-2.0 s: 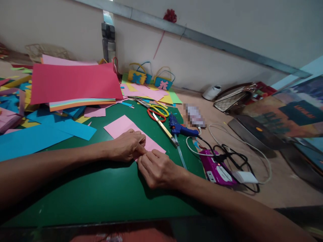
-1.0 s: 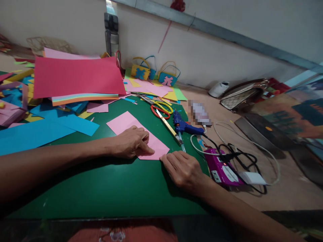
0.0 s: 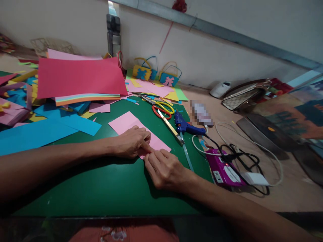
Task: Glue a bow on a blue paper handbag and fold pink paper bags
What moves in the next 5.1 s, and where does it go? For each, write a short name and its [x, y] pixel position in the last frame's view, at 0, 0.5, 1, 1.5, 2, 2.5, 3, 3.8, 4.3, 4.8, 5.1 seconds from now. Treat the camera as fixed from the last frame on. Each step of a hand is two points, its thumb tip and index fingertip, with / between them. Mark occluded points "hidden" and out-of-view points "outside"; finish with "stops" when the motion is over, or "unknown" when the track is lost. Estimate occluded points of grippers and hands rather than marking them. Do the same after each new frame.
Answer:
left hand: [144, 150]/[144, 156] [147, 151]/[150, 156] [148, 151]/[153, 155] [144, 170]/[146, 161] [143, 176]/[143, 163] [141, 172]/[143, 163] [142, 171]/[142, 163] [141, 172]/[143, 163] [142, 172]/[144, 163] [142, 174]/[146, 163] [140, 171]/[146, 164]
right hand: [147, 162]/[147, 161] [153, 163]/[153, 163] [174, 160]/[170, 163] [166, 162]/[159, 157] [150, 155]/[153, 162] [150, 155]/[153, 158] [152, 152]/[155, 156] [158, 155]/[160, 158] [158, 154]/[160, 158] [153, 166]/[146, 159] [158, 166]/[152, 158]

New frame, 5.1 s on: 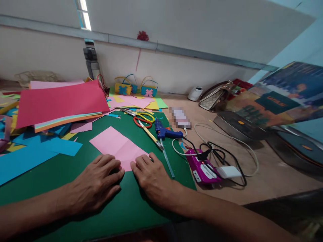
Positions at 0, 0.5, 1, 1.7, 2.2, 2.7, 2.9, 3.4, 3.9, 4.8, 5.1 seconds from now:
pink creased paper sheet: [120, 147] [121, 149] [114, 155] [125, 154] [117, 151] [121, 147] [122, 149] [121, 149] [124, 147] stops
left hand: [119, 182]/[125, 175] [119, 181]/[125, 175] [133, 184]/[138, 178] [127, 146]/[132, 143] [109, 154]/[111, 156] [116, 180]/[115, 166] [112, 174]/[113, 175] [110, 175]/[113, 180] [116, 167]/[113, 175] [115, 163]/[109, 173] [114, 163]/[110, 173]
right hand: [139, 174]/[133, 168] [149, 175]/[147, 174] [145, 155]/[145, 158] [140, 168]/[136, 166] [132, 165]/[128, 159] [128, 165]/[127, 170] [128, 166]/[127, 171] [131, 170]/[125, 175] [133, 168]/[126, 172] [130, 174]/[123, 171] [126, 176]/[124, 172]

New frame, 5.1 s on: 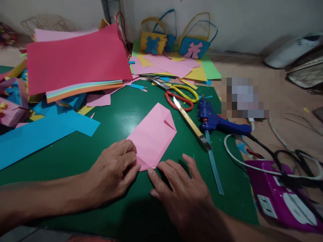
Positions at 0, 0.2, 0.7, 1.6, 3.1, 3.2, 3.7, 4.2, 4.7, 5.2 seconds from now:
left hand: [138, 160]/[131, 171] [138, 160]/[131, 170] [137, 159]/[134, 169] [137, 169]/[134, 177] [138, 160]/[133, 169] [137, 159]/[132, 169] [138, 159]/[131, 168] [138, 157]/[132, 167] [137, 157]/[131, 167] [137, 157]/[133, 163]
right hand: [154, 183]/[149, 172] [153, 183]/[149, 172] [153, 183]/[148, 171] [154, 166]/[152, 169] [155, 159]/[154, 165] [155, 160]/[154, 165] [163, 181]/[151, 169] [157, 180]/[151, 170] stops

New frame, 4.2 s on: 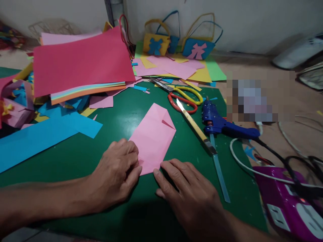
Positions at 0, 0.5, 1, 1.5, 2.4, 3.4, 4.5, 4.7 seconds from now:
pink creased paper sheet: [152, 138] [153, 138] [153, 138] [151, 139] [149, 148] [148, 146] [145, 147] [144, 148]
left hand: [140, 160]/[134, 171] [139, 161]/[133, 170] [139, 161]/[135, 166] [141, 177]/[146, 177] [130, 204]/[143, 189] [132, 194]/[130, 171] [122, 192]/[144, 172] [117, 183]/[138, 152]
right hand: [160, 185]/[154, 174] [159, 185]/[153, 173] [159, 185]/[154, 173] [154, 184]/[154, 174] [152, 191]/[158, 178] [153, 186]/[158, 176] [159, 176]/[159, 181] [143, 181]/[146, 183]

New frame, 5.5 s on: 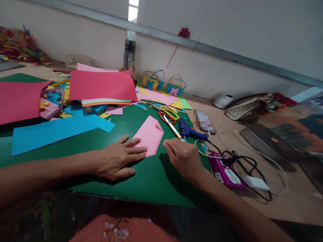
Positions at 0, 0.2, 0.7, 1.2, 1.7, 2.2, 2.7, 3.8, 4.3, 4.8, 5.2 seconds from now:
pink creased paper sheet: [148, 136] [148, 136] [147, 136] [147, 135] [148, 136] [150, 137] [149, 137] [148, 145] [154, 136] [151, 137] [146, 138]
left hand: [135, 173]/[149, 157] [140, 185]/[149, 159] [144, 185]/[148, 160] [144, 183]/[149, 159] [144, 183]/[149, 160] [144, 182]/[150, 162] [141, 168]/[145, 162] [141, 151]/[143, 150] [137, 144]/[130, 147] unknown
right hand: [163, 144]/[163, 152] [160, 149]/[162, 156] [158, 157]/[157, 161] [155, 156]/[155, 159] [156, 157]/[156, 161] [154, 160]/[154, 162] [161, 155]/[161, 160] [165, 156]/[160, 156] [176, 146]/[173, 149] [176, 148]/[173, 152] [169, 152]/[169, 156]

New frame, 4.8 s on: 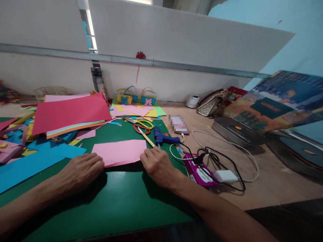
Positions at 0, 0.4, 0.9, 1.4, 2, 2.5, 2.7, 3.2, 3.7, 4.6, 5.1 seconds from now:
pink creased paper sheet: [120, 153] [116, 154] [119, 157] [122, 158] [117, 157] [117, 156] [116, 156] [112, 156] [113, 156] [106, 164] [113, 172]
right hand: [146, 157]/[145, 162] [140, 163]/[142, 167] [131, 168]/[134, 171] [142, 175]/[139, 177] [143, 144]/[138, 141] [133, 144]/[133, 146] [131, 147]/[130, 146] [130, 157]/[123, 152] [133, 158]/[134, 158] [127, 178]/[129, 180] [137, 191]/[137, 193]

